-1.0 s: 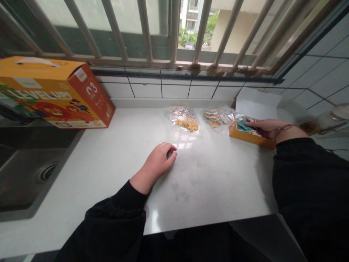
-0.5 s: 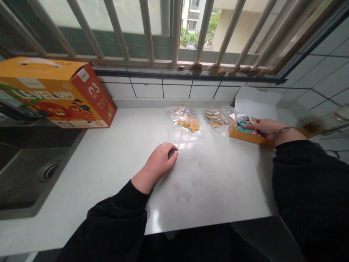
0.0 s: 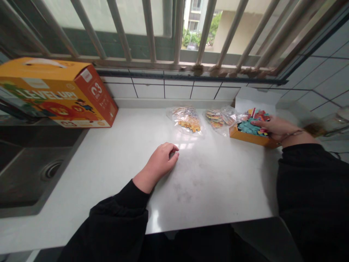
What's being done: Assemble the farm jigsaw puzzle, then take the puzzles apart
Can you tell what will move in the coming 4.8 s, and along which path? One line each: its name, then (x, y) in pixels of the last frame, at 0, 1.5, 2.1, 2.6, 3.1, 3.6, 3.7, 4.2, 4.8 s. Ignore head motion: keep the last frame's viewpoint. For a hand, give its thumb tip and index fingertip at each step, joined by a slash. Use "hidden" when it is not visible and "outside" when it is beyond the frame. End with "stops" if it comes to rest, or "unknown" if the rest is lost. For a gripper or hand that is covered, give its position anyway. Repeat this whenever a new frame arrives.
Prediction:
bunch of teal-backed puzzle pieces: (253, 124) (166, 155) (166, 157) (165, 156) (165, 156) (166, 154) stops
red and orange puzzle piece: hidden hidden (174, 145) (178, 145) (199, 147) (203, 147) (204, 147) (209, 146) (209, 146)
brown, white and yellow puzzle piece: hidden hidden (164, 146) (163, 142) (142, 144) (142, 140) stops
pink and yellow puzzle piece: hidden (179, 168) (181, 165) (181, 165) (181, 165) (181, 165) (181, 165) (181, 166) (218, 144)
left hand: (176, 154)/(177, 153) (166, 156)/(171, 145) (167, 148)/(169, 151) (163, 143)/(165, 141) (143, 140)/(140, 138) (163, 164)/(163, 148) (163, 164)/(164, 150) (162, 160)/(163, 148) (163, 161)/(163, 145)
right hand: (250, 123)/(253, 120) (174, 161)/(172, 151) (176, 153)/(176, 148) (181, 147)/(180, 145) (211, 146)/(204, 147) (205, 147)/(201, 150) (204, 146)/(199, 147) (183, 174)/(177, 165) (212, 144)/(212, 141)

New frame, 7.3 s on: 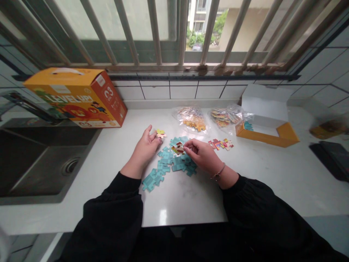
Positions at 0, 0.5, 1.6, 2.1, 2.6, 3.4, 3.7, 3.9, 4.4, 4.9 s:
bunch of teal-backed puzzle pieces: (173, 159) (173, 159) (173, 157) (175, 161) (173, 161) (181, 157) (184, 157) (185, 157) (184, 153) (185, 153)
red, yellow and white puzzle piece: (178, 148) (174, 144) (149, 141) stops
left hand: (161, 138)/(151, 125) (155, 143)/(159, 142) (170, 164)/(170, 151) (171, 161)/(169, 151) (167, 175)/(171, 150) (182, 165)/(182, 147) (186, 153)/(187, 141) (183, 172)/(182, 140) (182, 165)/(181, 141) (183, 166)/(183, 140)
right hand: (185, 149)/(185, 149) (179, 146)/(179, 146) (179, 150)/(179, 146) (177, 155)/(178, 146) (175, 165)/(177, 146) (178, 167)/(177, 144) (179, 145)/(178, 135) (186, 139)/(181, 138) (186, 150)/(192, 144) (182, 154)/(189, 143)

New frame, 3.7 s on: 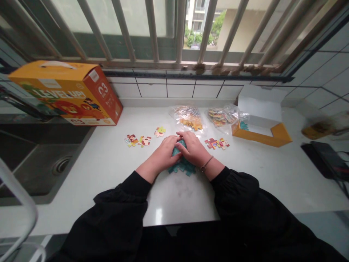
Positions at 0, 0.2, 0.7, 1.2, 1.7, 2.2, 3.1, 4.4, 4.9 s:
bunch of teal-backed puzzle pieces: (181, 156) (181, 156) (180, 152) (181, 152) (179, 153) (181, 149) (176, 149) stops
left hand: (183, 152)/(184, 140) (180, 172)/(179, 139) (179, 165)/(178, 140) (179, 165)/(179, 139) (173, 162)/(166, 144) (173, 156)/(165, 149) (168, 166)/(174, 155) (170, 159)/(167, 146) (176, 164)/(176, 141)
right hand: (175, 144)/(175, 134) (183, 138)/(178, 137) (183, 149)/(189, 144) (179, 153)/(186, 142) (176, 157)/(178, 145) (182, 150)/(185, 140) (183, 148)/(182, 141) (183, 158)/(188, 160) (183, 156)/(184, 153)

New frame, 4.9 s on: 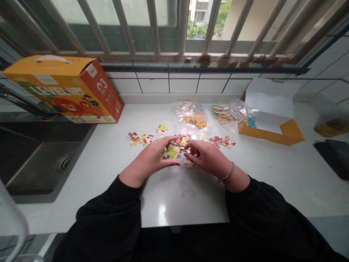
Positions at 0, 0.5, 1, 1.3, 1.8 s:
brown, white and yellow puzzle piece: (133, 138) (133, 138) (133, 138) (133, 138) (125, 139)
left hand: (179, 164)/(179, 139) (179, 160)/(177, 140) (171, 152)/(166, 146) (170, 150)/(167, 145) (157, 142)/(157, 133)
right hand: (186, 155)/(186, 152) (186, 153)/(185, 149) (189, 146)/(187, 144) (188, 141)/(187, 134) (195, 128)/(197, 122)

